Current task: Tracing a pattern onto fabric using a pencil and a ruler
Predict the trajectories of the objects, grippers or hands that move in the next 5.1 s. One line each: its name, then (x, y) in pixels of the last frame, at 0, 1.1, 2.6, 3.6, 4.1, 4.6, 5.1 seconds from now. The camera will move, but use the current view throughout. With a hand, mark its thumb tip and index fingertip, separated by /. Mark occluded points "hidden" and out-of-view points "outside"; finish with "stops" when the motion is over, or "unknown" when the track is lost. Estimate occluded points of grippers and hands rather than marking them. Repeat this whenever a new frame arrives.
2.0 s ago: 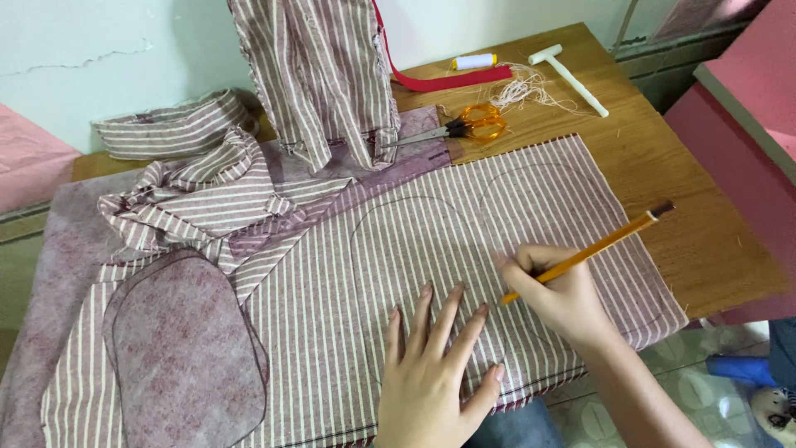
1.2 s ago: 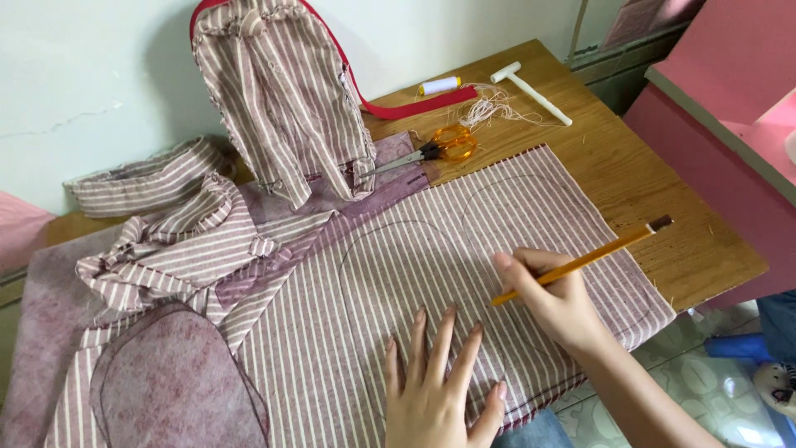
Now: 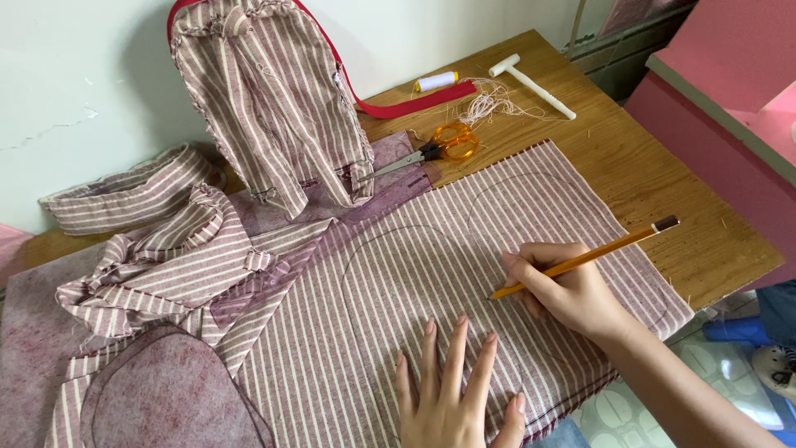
orange pencil: (583, 259) (598, 274) (594, 276) (624, 281) (611, 297) stops
right hand: (504, 261)/(513, 294) (511, 275)/(532, 309) (510, 282)/(529, 311) (527, 280)/(541, 311) (519, 294)/(537, 326) (520, 297)/(545, 330) (518, 301)/(541, 334)

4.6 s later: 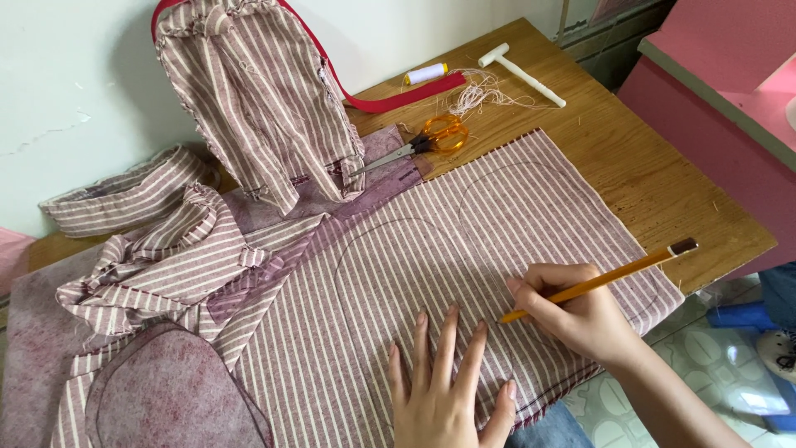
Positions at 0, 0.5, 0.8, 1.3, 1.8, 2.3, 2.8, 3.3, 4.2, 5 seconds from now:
orange pencil: (596, 283) (594, 284) (594, 285) (593, 285) (589, 288) (588, 289) (649, 271) (578, 223) (535, 194) (536, 198)
right hand: (508, 285)/(533, 316) (506, 289)/(530, 321) (506, 292)/(534, 321) (506, 294)/(531, 324) (506, 304)/(547, 332) (507, 306)/(548, 332) (584, 233)/(582, 253) (549, 213)/(553, 214) (549, 154)/(533, 188) (534, 168)/(541, 195)

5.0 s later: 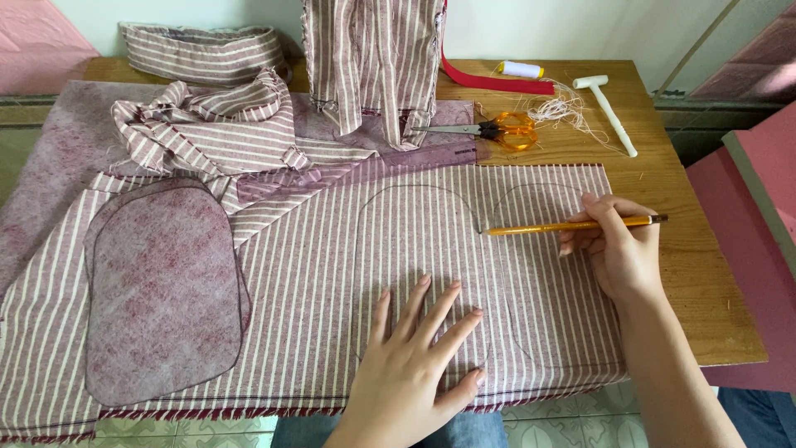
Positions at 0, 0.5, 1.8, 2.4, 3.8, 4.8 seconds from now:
orange pencil: (573, 225) (574, 228) (573, 236) (572, 238) (570, 243) (570, 246)
right hand: (585, 197)/(579, 224) (585, 198)/(577, 226) (581, 206)/(579, 230) (579, 210)/(576, 228) (578, 214)/(575, 237) (573, 214)/(571, 245)

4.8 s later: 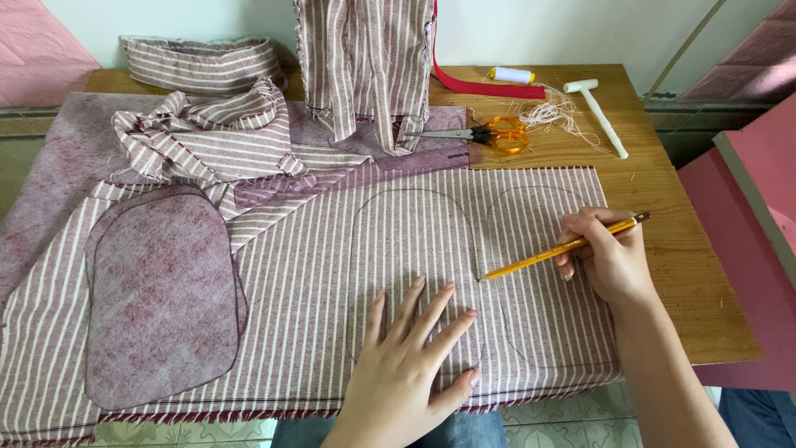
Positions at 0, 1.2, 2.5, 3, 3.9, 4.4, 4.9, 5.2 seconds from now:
orange pencil: (565, 248) (564, 253) (581, 313) (577, 309) (577, 309) (586, 285) (591, 261) (580, 257)
right hand: (567, 216)/(566, 247) (564, 218)/(564, 250) (579, 276)/(587, 311) (575, 277)/(587, 310) (575, 274)/(589, 308) (594, 256)/(588, 283) (603, 250)/(582, 256) (572, 242)/(575, 259)

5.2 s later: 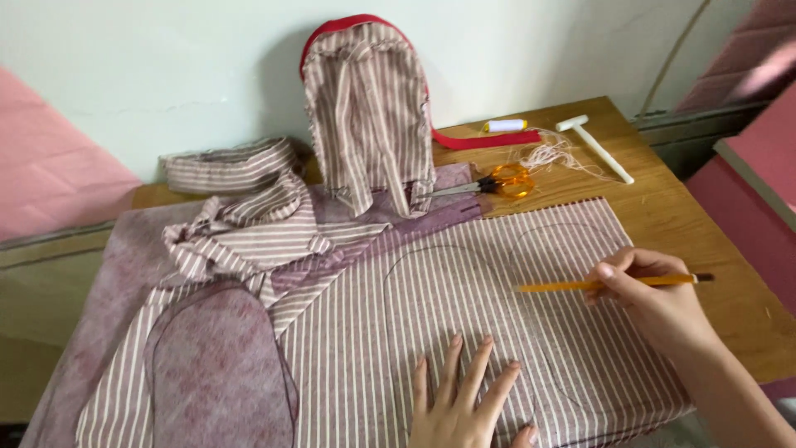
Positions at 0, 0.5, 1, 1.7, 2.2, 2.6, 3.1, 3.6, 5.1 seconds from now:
orange pencil: (613, 284) (618, 282) (599, 275) (598, 279) (616, 275) (603, 287) (603, 291) (612, 296) (624, 317)
right hand: (602, 271)/(609, 287) (619, 247)/(595, 281) (582, 246)/(582, 276) (577, 249)/(575, 282) (599, 253)/(597, 274) (582, 260)/(588, 290) (580, 262)/(586, 293) (590, 267)/(598, 297) (598, 293)/(606, 318)

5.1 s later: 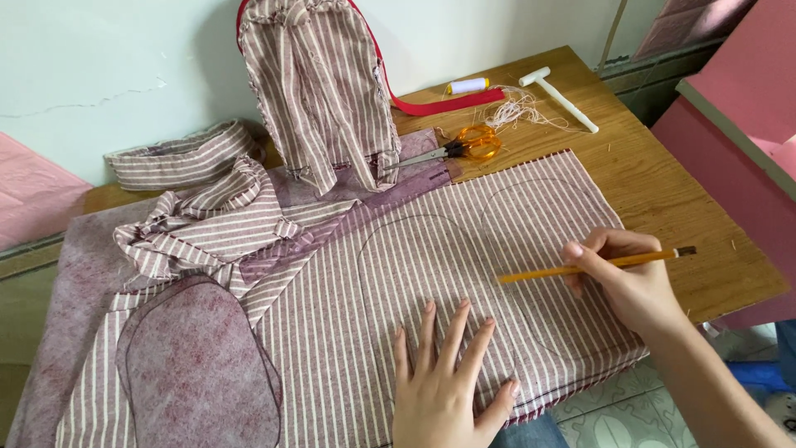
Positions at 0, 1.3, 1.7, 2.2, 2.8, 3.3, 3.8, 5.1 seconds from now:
orange pencil: (595, 265) (606, 282) (598, 282) (601, 286) (606, 296) (605, 294) (601, 274) (596, 280)
right hand: (568, 244)/(578, 268) (560, 257)/(570, 288) (556, 256)/(560, 288) (559, 262)/(565, 298) (564, 278)/(576, 313) (565, 273)/(573, 309) (565, 254)/(568, 281) (557, 256)/(560, 288)

